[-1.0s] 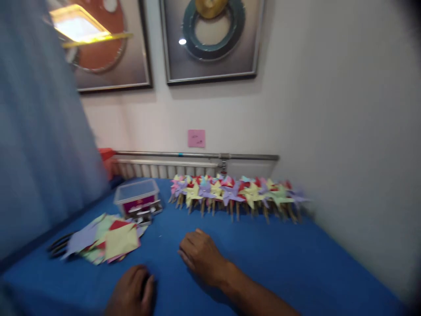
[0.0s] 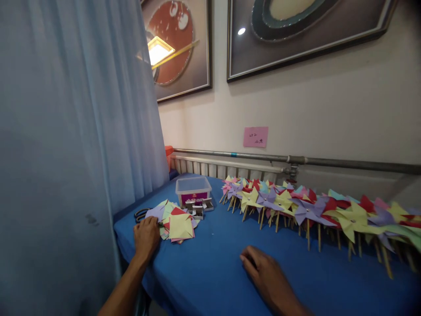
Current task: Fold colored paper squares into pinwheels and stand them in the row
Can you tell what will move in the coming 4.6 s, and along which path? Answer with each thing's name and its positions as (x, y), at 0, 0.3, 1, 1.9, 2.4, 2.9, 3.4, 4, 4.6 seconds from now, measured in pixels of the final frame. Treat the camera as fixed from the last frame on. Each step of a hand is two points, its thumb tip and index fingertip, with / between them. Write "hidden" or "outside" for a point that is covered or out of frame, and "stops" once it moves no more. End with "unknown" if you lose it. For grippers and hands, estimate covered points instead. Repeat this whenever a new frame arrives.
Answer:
purple paper square: (155, 213) (155, 216) (198, 228) (262, 244) (261, 237) (266, 244) (269, 247) (272, 246) (268, 245)
left hand: (155, 224)/(158, 220) (156, 224)/(157, 225) (187, 217)/(185, 215) (259, 233)/(251, 233) (257, 226)/(250, 227) (263, 231)/(253, 232) (258, 235)/(258, 237) (262, 240)/(268, 243) (264, 240)/(257, 241)
right hand: (242, 255)/(245, 265) (243, 255)/(245, 265) (248, 252)/(248, 258) (275, 233)/(270, 233) (273, 232)/(261, 232) (262, 239)/(261, 233) (263, 240)/(265, 234) unknown

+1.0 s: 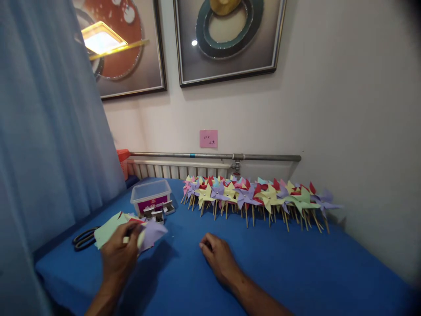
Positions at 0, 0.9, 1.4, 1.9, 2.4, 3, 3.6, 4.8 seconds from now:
purple paper square: (151, 233) (212, 232) (211, 226) (215, 231) (218, 232) (219, 232) (217, 232) (214, 230)
left hand: (139, 225)/(138, 224) (211, 223)/(206, 225) (208, 217)/(204, 220) (213, 220)/(207, 223) (210, 225)/(210, 226) (213, 228)/(217, 229) (215, 228)/(210, 230) (215, 228)/(207, 230)
right hand: (202, 243)/(202, 248) (222, 219)/(220, 220) (220, 219)/(212, 221) (212, 227)/(213, 222) (214, 228)/(217, 222) unknown

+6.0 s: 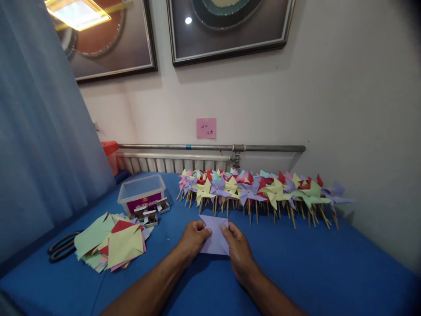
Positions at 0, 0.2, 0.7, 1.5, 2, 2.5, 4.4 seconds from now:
right hand: (220, 223)/(218, 226) (223, 218)/(217, 225) (218, 223)/(219, 225) (213, 231)/(219, 229) (214, 228)/(218, 227) stops

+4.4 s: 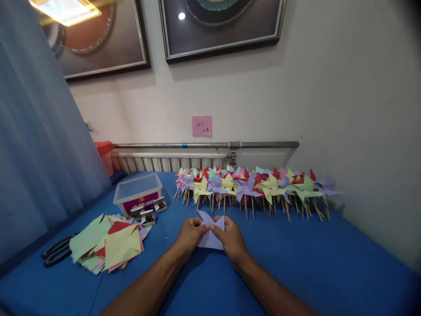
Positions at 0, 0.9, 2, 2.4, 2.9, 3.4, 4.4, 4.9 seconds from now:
purple paper square: (211, 231) (209, 227) (210, 228) (210, 228) (206, 225) (199, 218) (207, 221) (211, 225)
left hand: (212, 225)/(205, 229) (209, 224)/(202, 226) (213, 224)/(206, 227) (213, 224)/(207, 228) (207, 222)/(204, 224) (202, 219)/(196, 222) (208, 221)/(204, 226) (213, 225)/(207, 229)
right hand: (209, 224)/(213, 220) (210, 223)/(211, 218) (211, 224)/(213, 217) (213, 224)/(214, 216) (211, 224)/(214, 209) (206, 230)/(202, 232) (209, 227)/(211, 234) (210, 223)/(213, 216)

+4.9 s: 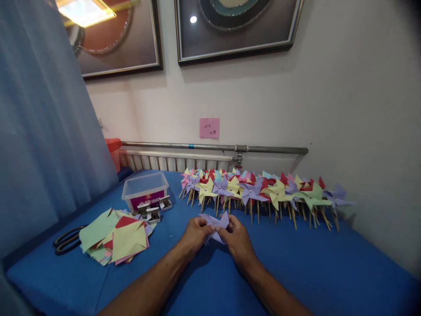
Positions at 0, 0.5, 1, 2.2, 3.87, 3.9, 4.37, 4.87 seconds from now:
left hand: (218, 226)/(212, 230) (218, 226)/(212, 229) (215, 227)/(210, 229) (154, 215)/(154, 215) (188, 225)/(184, 231) (188, 226)/(184, 231) (188, 224)/(189, 226) (188, 231)/(189, 233)
right hand: (215, 225)/(218, 217) (214, 224)/(214, 220) (213, 225)/(211, 225) (220, 227)/(218, 230) stops

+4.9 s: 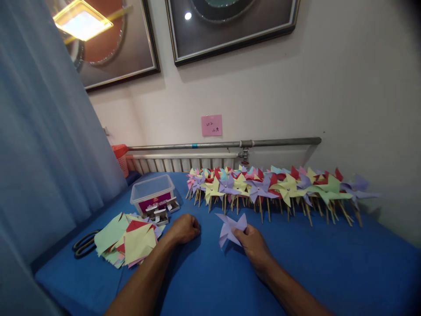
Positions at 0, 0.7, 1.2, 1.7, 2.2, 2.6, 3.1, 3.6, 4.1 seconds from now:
small metal pin: hidden hidden (207, 227) hidden hidden hidden (223, 230) (222, 230) (226, 226)
left hand: (196, 232)/(198, 234) (197, 234)/(204, 233) (210, 229)/(208, 231) (223, 229)/(224, 231) (221, 228)/(222, 232) (220, 228)/(220, 232) (220, 229)/(220, 232) (219, 229)/(219, 233) (219, 223)/(214, 221)

